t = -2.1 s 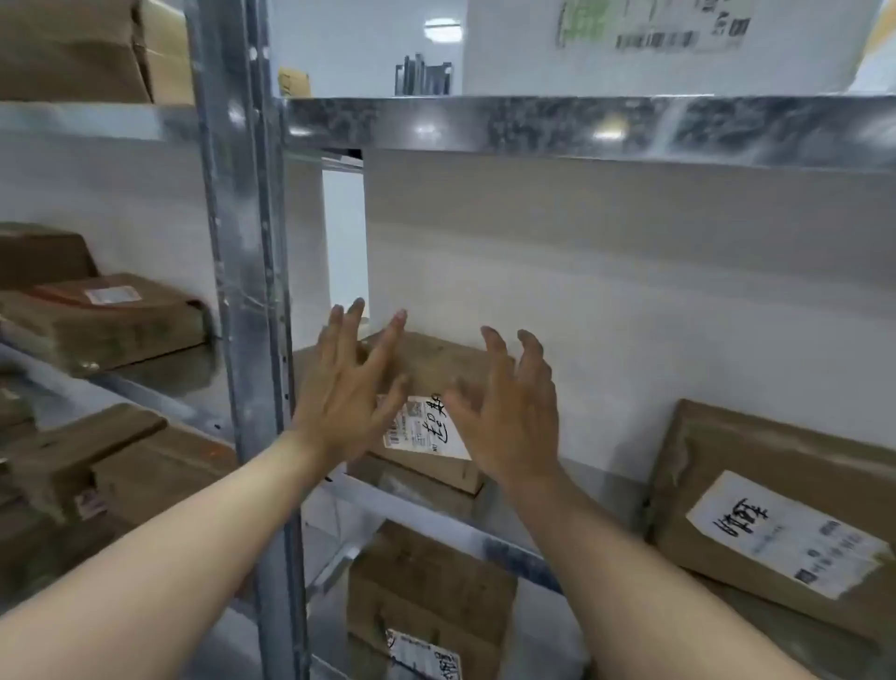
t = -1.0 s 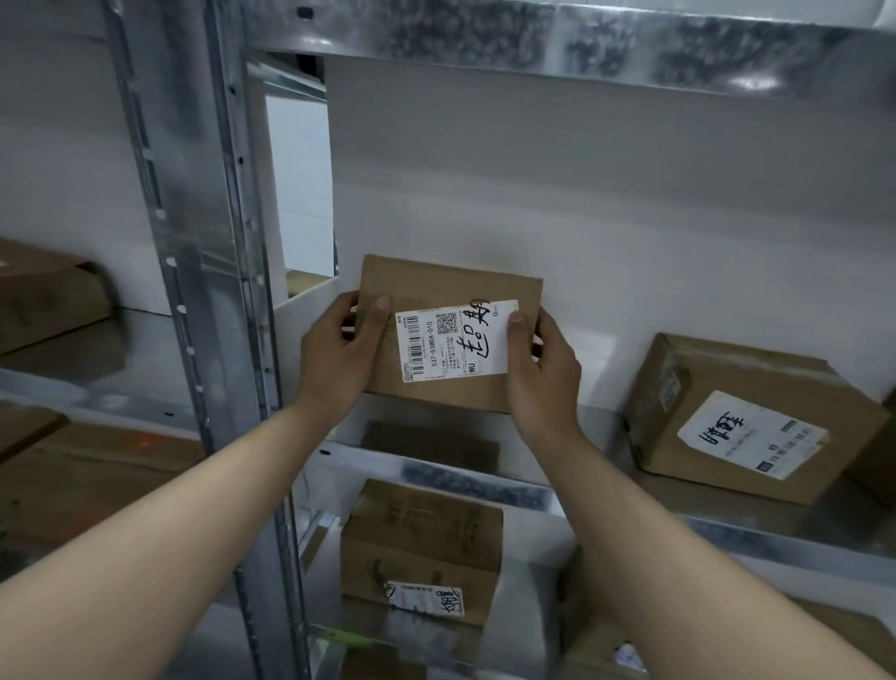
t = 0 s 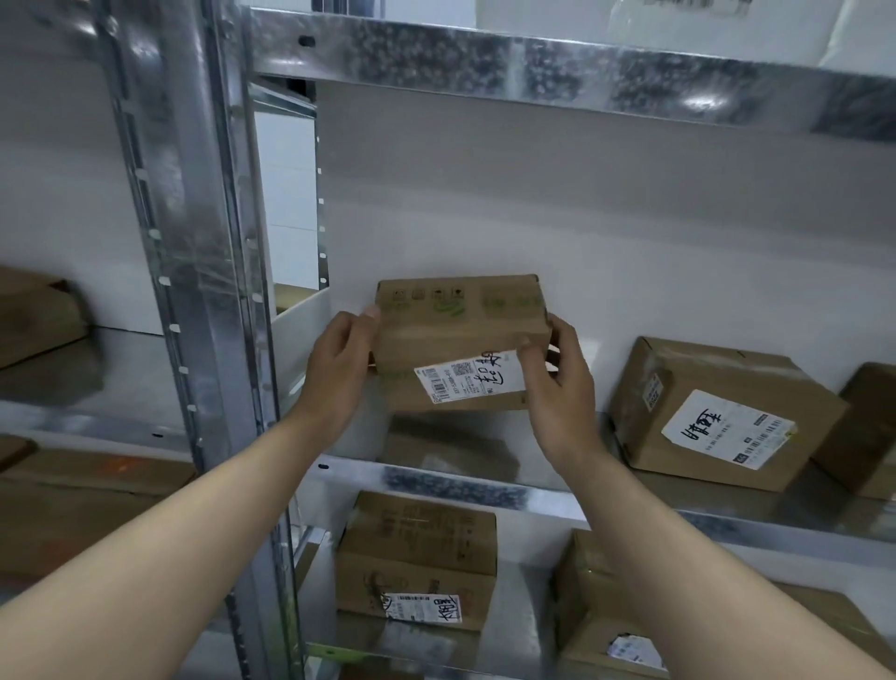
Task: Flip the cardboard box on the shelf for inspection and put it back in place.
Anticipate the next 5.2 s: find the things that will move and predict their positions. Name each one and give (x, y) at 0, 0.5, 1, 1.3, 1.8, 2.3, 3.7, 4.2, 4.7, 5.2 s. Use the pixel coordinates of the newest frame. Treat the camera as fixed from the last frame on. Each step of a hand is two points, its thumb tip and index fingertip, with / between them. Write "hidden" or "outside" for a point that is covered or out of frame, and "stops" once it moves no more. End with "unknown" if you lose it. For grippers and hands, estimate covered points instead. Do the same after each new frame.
cardboard box with green-printed tape: (459, 341) (461, 360) (458, 358) (453, 372) (459, 364) (467, 355) (472, 344) (463, 360) (469, 358) (456, 360)
left hand: (373, 303)/(379, 336) (396, 329)/(385, 314) (392, 326)/(378, 310) (377, 324)/(370, 342) (369, 325)/(393, 326) (370, 313)/(391, 311) (404, 338)/(416, 330) (406, 339)/(403, 310) (371, 297)/(401, 326) (363, 299)/(389, 316)
right hand: (526, 335)/(530, 313) (526, 357)/(543, 332) (526, 354)/(540, 330) (547, 337)/(547, 370) (517, 368)/(540, 327) (522, 366)/(548, 326) (580, 334)/(586, 327) (549, 339)/(511, 368) (542, 354)/(511, 381) (531, 327)/(509, 328)

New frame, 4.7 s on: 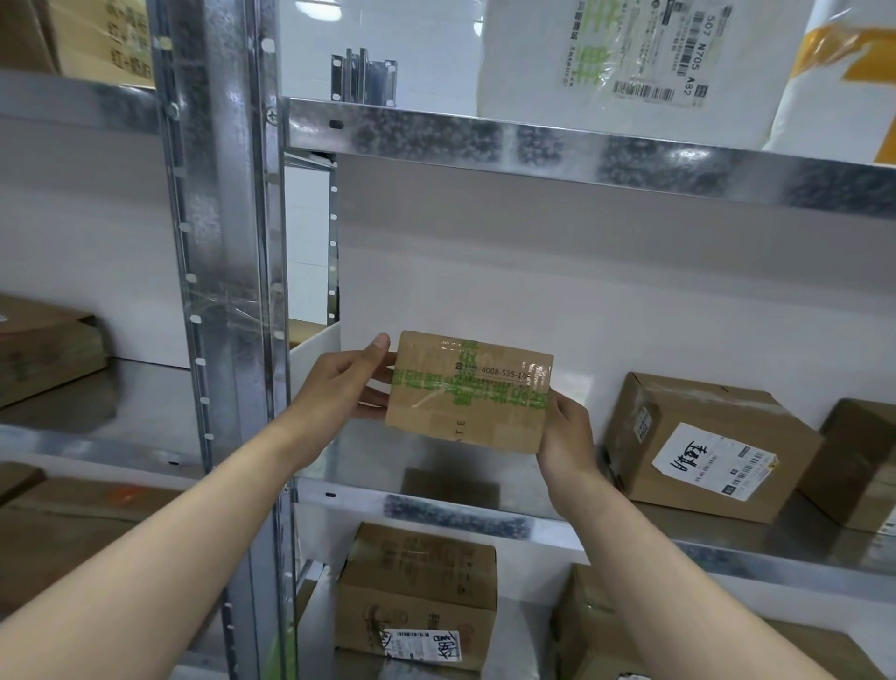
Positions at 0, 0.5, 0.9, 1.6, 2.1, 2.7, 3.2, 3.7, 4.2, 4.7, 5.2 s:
cardboard box with green-printed tape: (470, 391) (458, 393) (439, 368) (472, 346) (460, 370) (434, 403) stops
cardboard box with 2259 sticker: (710, 446) (710, 446) (710, 446) (710, 446) (710, 446) (710, 446) (710, 446) (710, 446) (710, 446) (724, 443) (754, 426)
left hand: (381, 336)/(408, 362) (374, 337)/(397, 352) (362, 326)/(395, 328) (370, 331)/(371, 318) (407, 366)/(398, 333) (392, 405)/(378, 383) (406, 319)/(382, 281) (565, 309)/(549, 274) (673, 392)/(636, 365) (665, 404)/(661, 400) (697, 369)/(684, 379)
right hand: (537, 388)/(509, 413) (527, 364)/(507, 364) (480, 419)/(514, 377) (492, 419)/(546, 373) (512, 395)/(516, 369) (482, 436)/(491, 401) (513, 373)/(538, 334) (681, 349)/(690, 308) (802, 417)/(791, 386) (797, 413)/(786, 407) (861, 392)/(812, 402)

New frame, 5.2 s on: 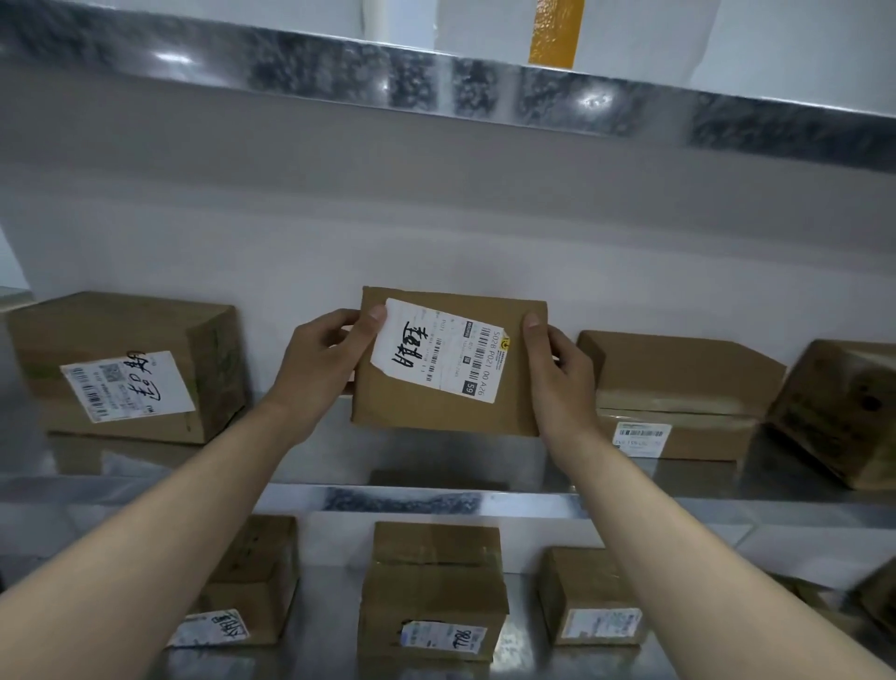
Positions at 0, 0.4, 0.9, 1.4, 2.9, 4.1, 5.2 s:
cardboard box with 2259 sticker: (449, 362) (446, 371) (452, 357) (468, 348) (456, 358) (428, 336) (464, 375)
left hand: (374, 305)/(384, 319) (362, 306)/(374, 326) (375, 343)/(360, 306) (382, 336)/(377, 295) (358, 327)/(360, 355) (370, 324)/(377, 320) (368, 357)/(396, 359)
right hand: (534, 316)/(508, 332) (546, 314)/(523, 339) (518, 359)/(541, 321) (541, 344)/(555, 304) (546, 338)/(573, 380) (516, 354)/(529, 320) (520, 361)/(491, 389)

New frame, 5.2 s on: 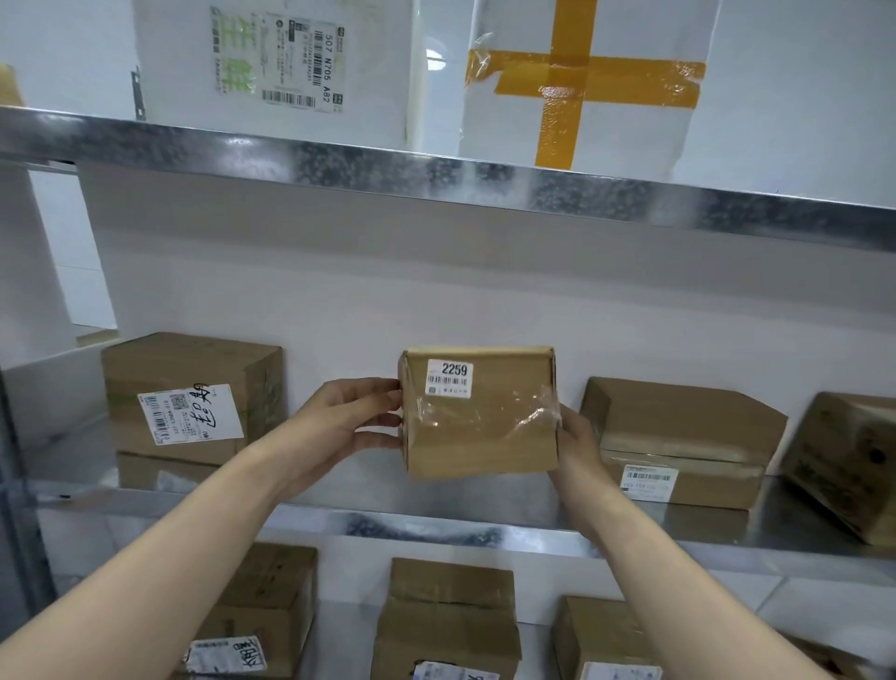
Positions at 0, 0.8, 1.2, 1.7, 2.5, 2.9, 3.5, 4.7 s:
cardboard box with 2259 sticker: (479, 412) (466, 397) (466, 407) (464, 392) (470, 416) (466, 416) (458, 432) (464, 406)
left hand: (397, 394)/(420, 396) (426, 459)/(415, 349) (423, 466)/(417, 354) (425, 413)/(357, 328) (429, 423)/(417, 364) (430, 421)/(420, 369) (384, 367)/(420, 395) (388, 363)/(422, 390)
right hand: (528, 402)/(502, 425) (498, 459)/(531, 418) (488, 481)/(542, 347) (516, 432)/(567, 337) (524, 435)/(533, 395) (519, 435)/(522, 405) (503, 458)/(521, 373) (501, 447)/(540, 369)

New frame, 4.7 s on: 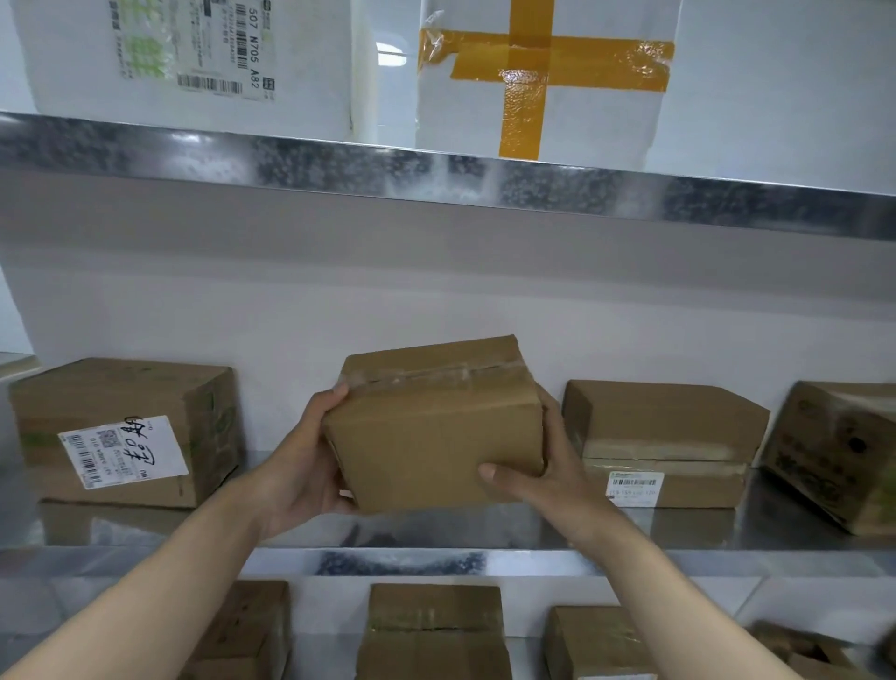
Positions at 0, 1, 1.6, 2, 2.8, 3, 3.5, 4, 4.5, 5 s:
cardboard box with 2259 sticker: (435, 425) (448, 417) (449, 426) (455, 434) (433, 445) (425, 442) (445, 449) (455, 463) (449, 455) (457, 442)
left hand: (348, 383)/(389, 408) (400, 435)/(390, 401) (407, 458)/(357, 356) (405, 443)/(374, 370) (391, 444)/(385, 400) (405, 441)/(369, 364) (423, 465)/(400, 385) (440, 533)/(400, 395) (381, 394)/(413, 395) (432, 451)/(404, 385)
right hand: (478, 470)/(516, 379) (490, 429)/(507, 399) (488, 449)/(500, 414) (494, 439)/(504, 420) (511, 421)/(520, 393) (504, 410)/(482, 403) (465, 464)/(474, 427) (521, 418)/(498, 429) (523, 439)/(513, 421) (492, 454)/(524, 417)

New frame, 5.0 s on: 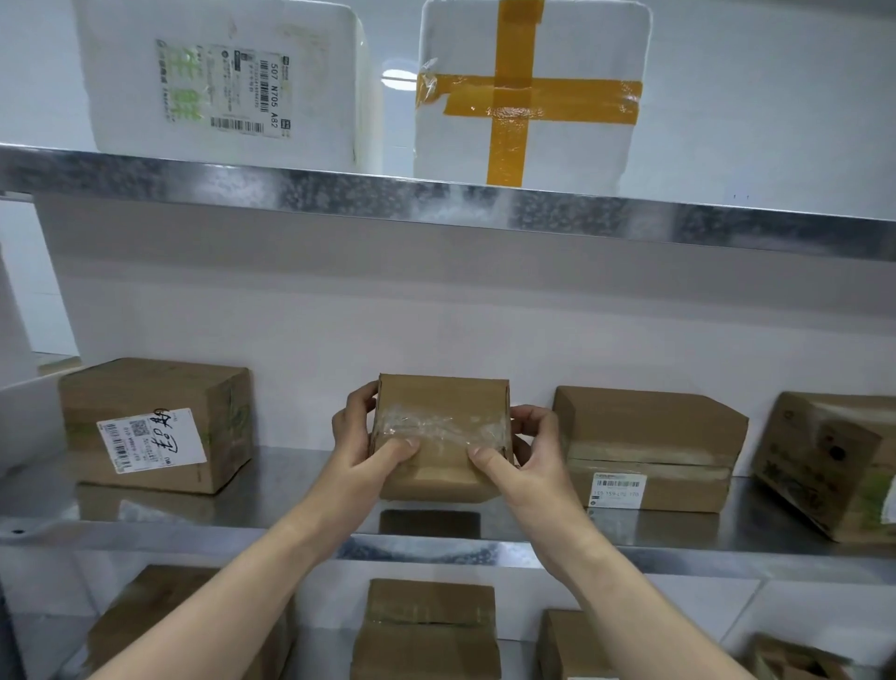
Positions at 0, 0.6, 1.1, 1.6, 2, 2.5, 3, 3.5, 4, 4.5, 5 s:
cardboard box with 2259 sticker: (442, 436) (424, 423) (425, 436) (412, 433) (408, 442) stops
long cardboard box with small barcode label: (648, 449) (648, 449) (648, 449) (648, 449) (648, 449) (648, 449) (648, 449) (657, 446) (698, 403) (700, 410) (719, 386)
left hand: (415, 440)/(395, 383) (318, 384)/(350, 401) (338, 395)/(358, 414) (337, 387)/(361, 397) (338, 395)/(352, 418) (409, 330)/(423, 325) (587, 374)/(578, 363) (589, 429)/(600, 410) (623, 384)/(610, 353) (628, 389)/(612, 355) (648, 416)/(611, 377)
right hand: (472, 446)/(502, 414) (488, 447)/(466, 403) (507, 413)/(509, 380) (491, 392)/(465, 395) (476, 407)/(462, 407) (531, 337)/(530, 319) (731, 387)/(714, 364) (712, 435)/(716, 419) (802, 384)/(765, 381) (805, 390)/(763, 380) (846, 383)/(822, 356)

